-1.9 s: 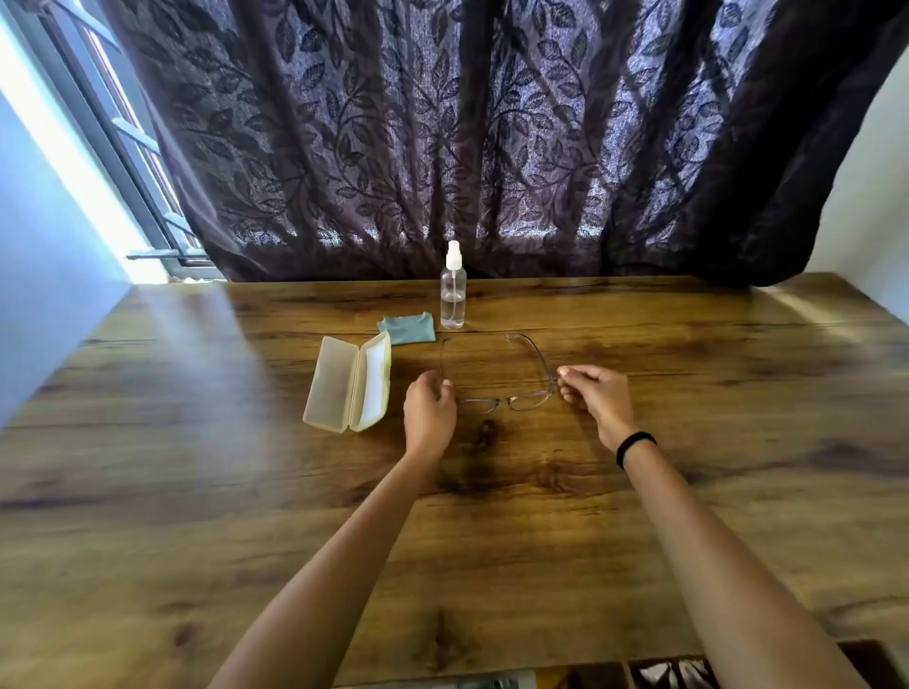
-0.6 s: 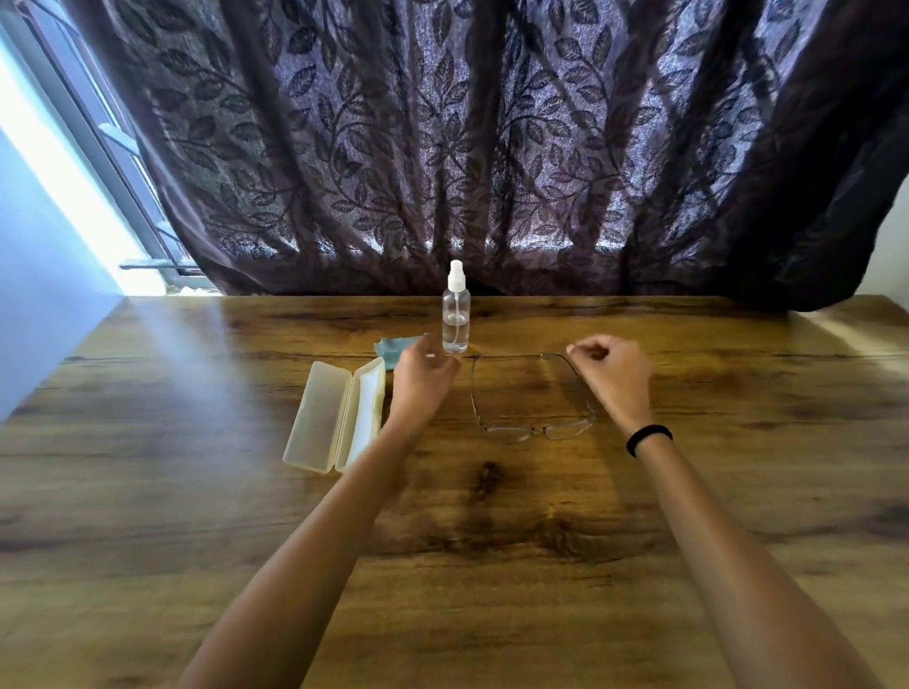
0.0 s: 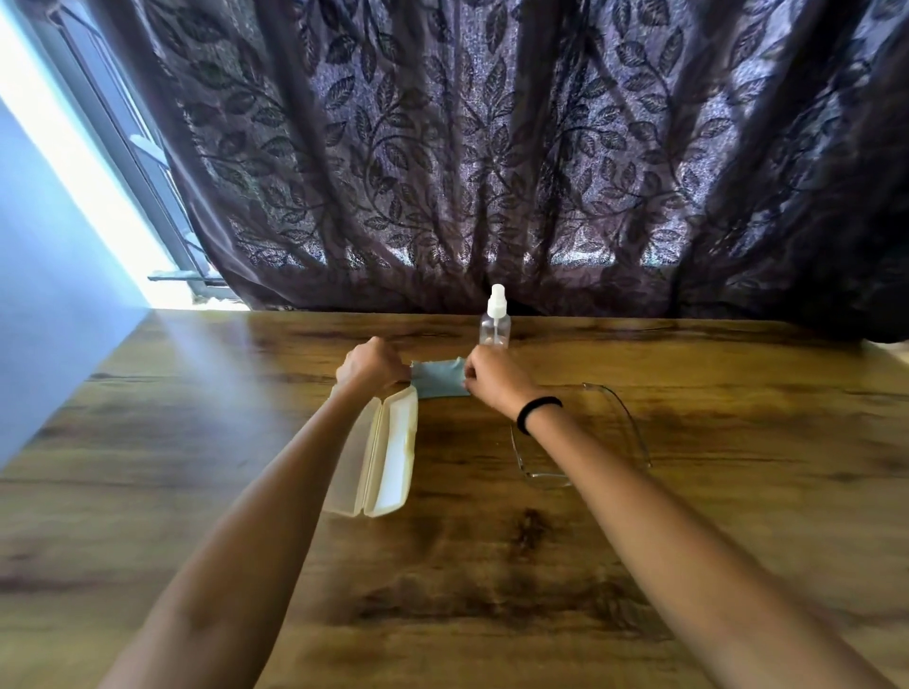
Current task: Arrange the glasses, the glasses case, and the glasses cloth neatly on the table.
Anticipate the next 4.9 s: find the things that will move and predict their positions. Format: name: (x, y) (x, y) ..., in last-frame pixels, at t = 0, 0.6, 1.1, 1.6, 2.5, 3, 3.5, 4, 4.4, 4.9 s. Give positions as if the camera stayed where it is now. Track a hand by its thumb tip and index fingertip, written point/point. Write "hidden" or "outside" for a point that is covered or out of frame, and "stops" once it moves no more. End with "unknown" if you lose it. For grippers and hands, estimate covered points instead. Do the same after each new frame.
light blue glasses cloth: (439, 378) (438, 379) (445, 404) (457, 406) (458, 400) (459, 418) (466, 422) stops
clear spray bottle with white nozzle: (494, 327) (494, 327) (494, 327) (494, 327) (494, 327) (494, 327) (492, 337) (525, 320) (672, 377) (710, 459)
left hand: (413, 373)/(397, 364) (421, 378)/(414, 370) (447, 391)/(440, 390) (446, 396)/(443, 390) (462, 379)/(463, 366) (467, 395)/(467, 376) (478, 349)/(476, 314) (525, 327)/(521, 293) (672, 386)/(664, 353) (710, 470)/(703, 433)
right hand: (464, 381)/(473, 380) (475, 373)/(467, 378) (463, 412)/(464, 405) (476, 388)/(478, 376) (465, 398)/(474, 373) (473, 414)/(470, 410) (494, 329)/(508, 296) (521, 308)/(535, 279) (674, 359)/(687, 324) (714, 442)/(729, 416)

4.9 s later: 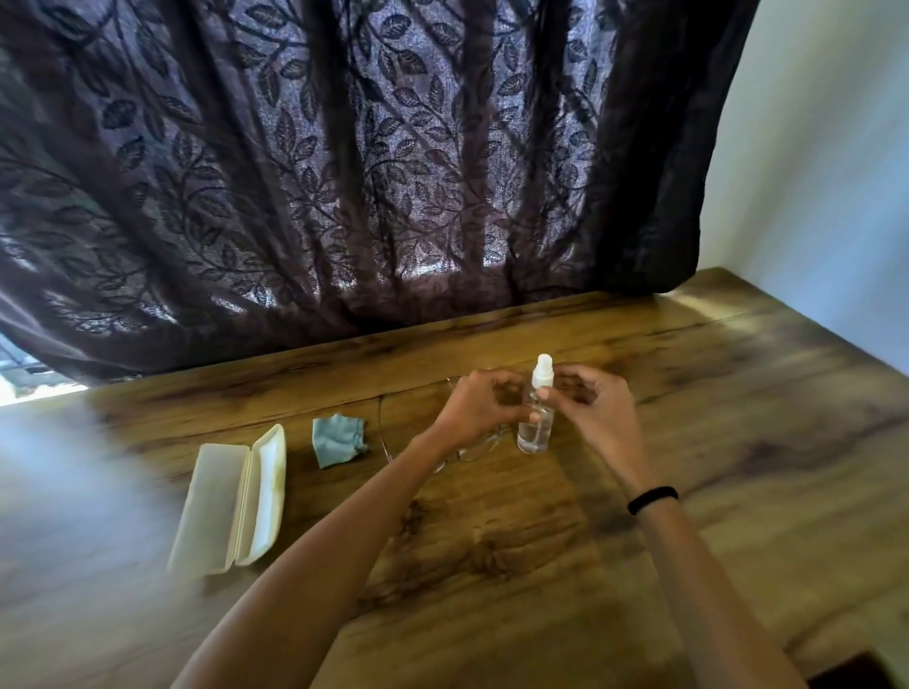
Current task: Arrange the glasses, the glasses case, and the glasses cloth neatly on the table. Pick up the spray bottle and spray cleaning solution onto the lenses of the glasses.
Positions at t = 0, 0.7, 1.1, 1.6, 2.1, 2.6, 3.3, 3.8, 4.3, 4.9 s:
clear-framed glasses: (449, 440) (449, 440) (446, 444) (431, 406) (406, 335) (384, 308) (385, 309) (386, 303) (376, 297) (374, 295)
clear spray bottle with white nozzle: (537, 409) (535, 410) (535, 410) (535, 410) (535, 410) (535, 410) (535, 410) (532, 408) (467, 381) (429, 339)
left hand: (541, 419)/(533, 391) (385, 426)/(384, 412) (391, 432)/(371, 406) (356, 404)/(365, 385) (332, 354)/(334, 325) (304, 324)/(308, 293) (307, 328)/(302, 300) (308, 323)/(302, 298) (302, 318)/(294, 290) (297, 316)/(292, 288)
right hand: (534, 395)/(542, 371) (464, 406)/(462, 409) (483, 377)/(475, 382) (480, 348)/(473, 350) (439, 315)/(435, 315) (440, 274)/(434, 274) (529, 277)/(526, 269) (507, 402)/(561, 346) (442, 336)/(464, 263) (397, 309)/(406, 236)

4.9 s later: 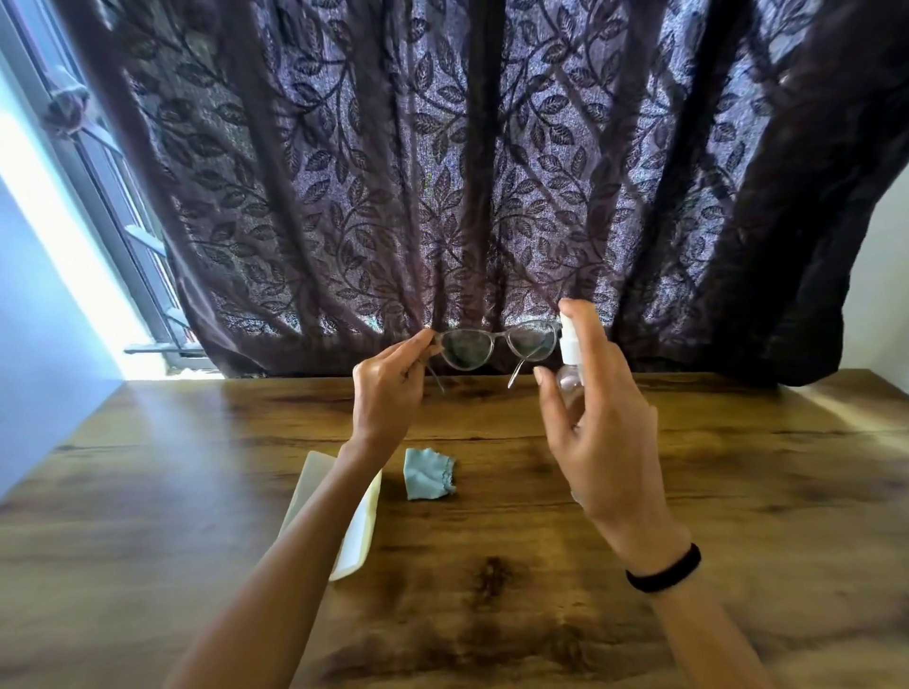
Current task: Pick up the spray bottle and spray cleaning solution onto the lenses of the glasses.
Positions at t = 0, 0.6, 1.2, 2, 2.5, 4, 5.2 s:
clear-framed glasses: (497, 344) (496, 347) (494, 353) (505, 360) (512, 355) (489, 409) (480, 393)
clear spray bottle with white nozzle: (578, 405) (651, 392) (667, 468) (675, 498) stops
left hand: (423, 351)/(425, 326) (422, 356)/(425, 329) (421, 360)/(422, 331) (430, 364)/(430, 341) (438, 358)/(434, 332) (488, 374)/(492, 362) (432, 378)/(427, 358)
right hand: (538, 367)/(562, 300) (620, 351)/(654, 292) (636, 437)/(709, 395) (682, 443)/(726, 416) (570, 381)/(576, 358) (547, 381)/(531, 372) (652, 476)/(703, 430)

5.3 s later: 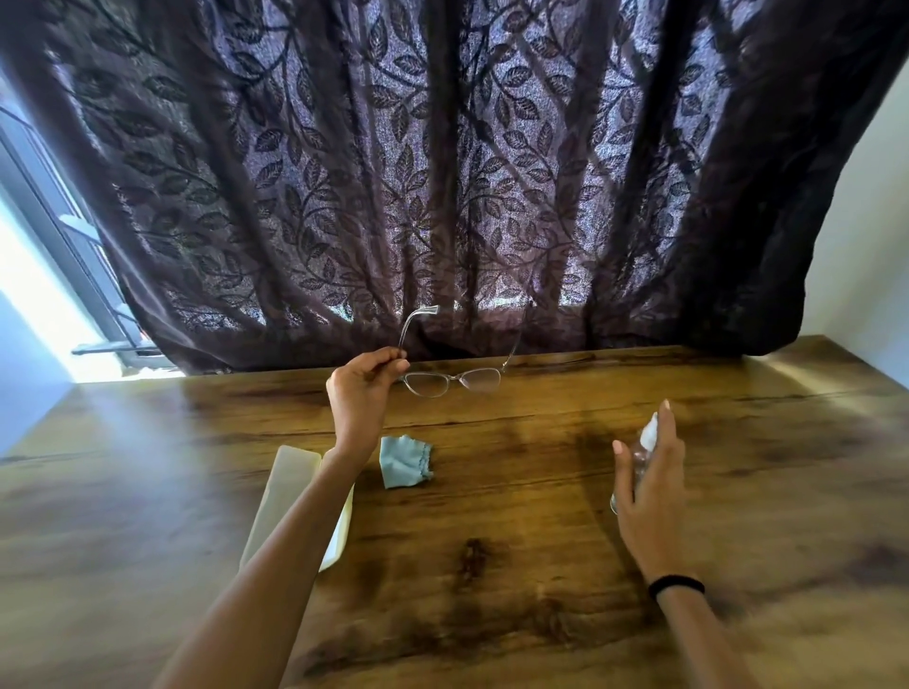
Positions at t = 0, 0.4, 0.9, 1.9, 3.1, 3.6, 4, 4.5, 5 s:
clear-framed glasses: (454, 376) (453, 370) (444, 360) (440, 359) (456, 367) (454, 366) (465, 378) (476, 391) (489, 416)
clear spray bottle with white nozzle: (638, 465) (539, 426) (511, 407) (574, 405) (631, 456) stops
left hand: (403, 363)/(398, 344) (401, 360)/(395, 343) (392, 353)/(387, 337) (390, 353)/(383, 335) (405, 359)/(397, 341) (401, 358)/(395, 339) (403, 362)/(401, 342) (412, 379)/(415, 356) (427, 446)/(439, 428)
right hand: (616, 438)/(663, 394) (511, 396)/(528, 343) (481, 366)/(495, 312) (546, 363)/(566, 318) (610, 426)/(660, 392) (627, 356)/(635, 332) (554, 339)/(535, 349) (536, 370)/(530, 380) (542, 411)/(534, 411)

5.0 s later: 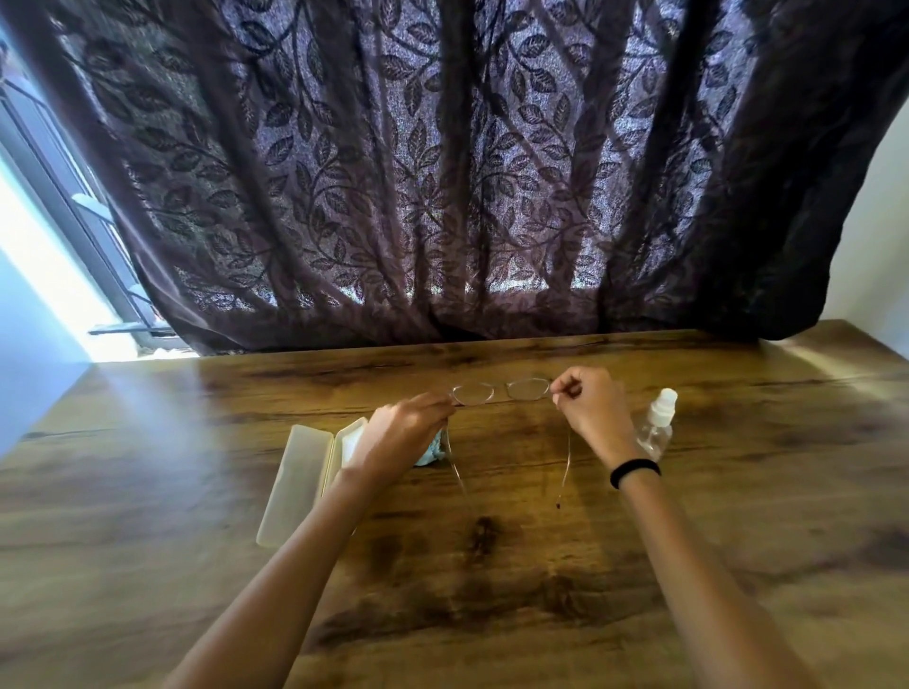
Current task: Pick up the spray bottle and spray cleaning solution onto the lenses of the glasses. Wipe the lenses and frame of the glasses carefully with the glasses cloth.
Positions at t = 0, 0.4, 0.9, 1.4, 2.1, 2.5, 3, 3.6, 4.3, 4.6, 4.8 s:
clear-framed glasses: (501, 398) (510, 422) stops
light blue glasses cloth: (429, 449) (429, 449) (429, 449) (406, 431) (415, 497) (420, 532) (430, 544) (430, 527) (425, 511) (448, 457) (494, 446)
left hand: (439, 426)/(451, 409) (441, 439)/(458, 429) (396, 411)/(412, 399) (417, 453)/(405, 426) (416, 509)/(415, 501) (428, 555)/(425, 511) (413, 529)/(422, 505) (420, 490)/(419, 468) (419, 490)/(423, 471) (447, 447)/(437, 421) (456, 421)/(459, 408)
right hand: (555, 394)/(547, 393) (566, 420)/(560, 408) (513, 394)/(512, 373) (421, 450)/(419, 435) (439, 513)/(432, 502) (444, 532)/(439, 522) (450, 523)/(452, 516) (460, 479)/(439, 481) (423, 500)/(430, 487) (443, 459)/(442, 441) (490, 440)/(491, 423)

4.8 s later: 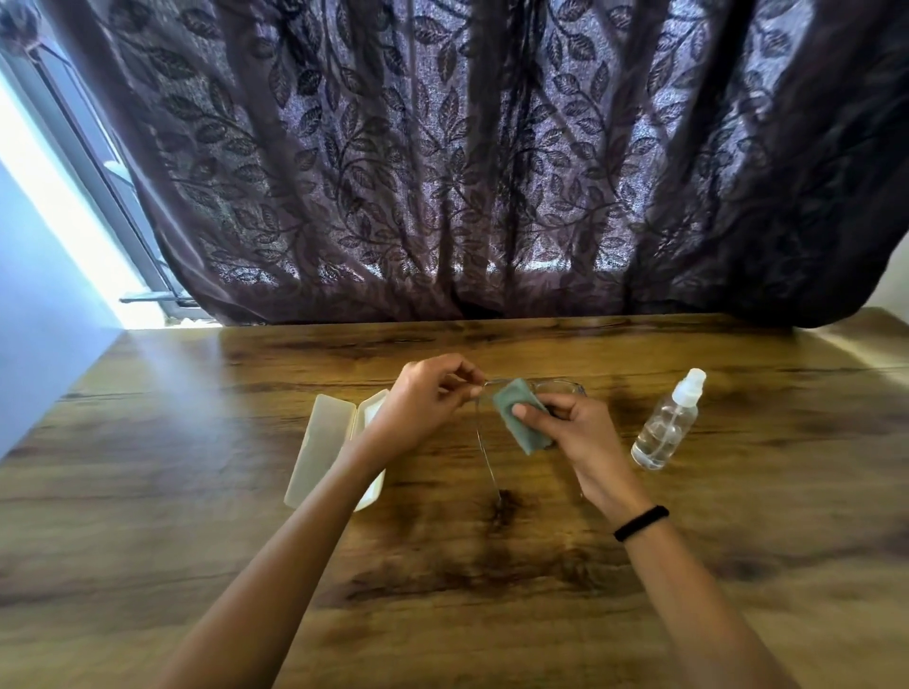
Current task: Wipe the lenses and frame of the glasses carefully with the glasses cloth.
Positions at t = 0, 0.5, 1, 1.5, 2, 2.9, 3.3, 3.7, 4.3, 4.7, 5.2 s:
clear-framed glasses: (534, 393) (534, 397) (528, 392) (524, 333) (532, 301) (526, 289) (529, 287) (521, 281) (514, 282) (513, 292) (512, 293)
light blue glasses cloth: (523, 415) (579, 415) (570, 415) (564, 374) (513, 317) (512, 310) (496, 304) (507, 296) (496, 325) (582, 276) (537, 290)
left hand: (478, 394)/(482, 381) (479, 407)/(499, 394) (466, 410)/(483, 401) (462, 352)/(473, 347) (447, 321)/(471, 313) (440, 305)/(469, 295) (444, 308)/(470, 295) (444, 303)/(464, 290) (435, 301)/(455, 287) stops
right hand: (513, 413)/(513, 398) (580, 411)/(565, 399) (585, 403)/(564, 399) (554, 367)/(559, 352) (510, 333)/(513, 310) (519, 335)/(513, 306) (493, 329)/(480, 314) (518, 327)/(505, 289) (490, 321)/(478, 291) (581, 275)/(578, 248) (543, 320)/(530, 284)

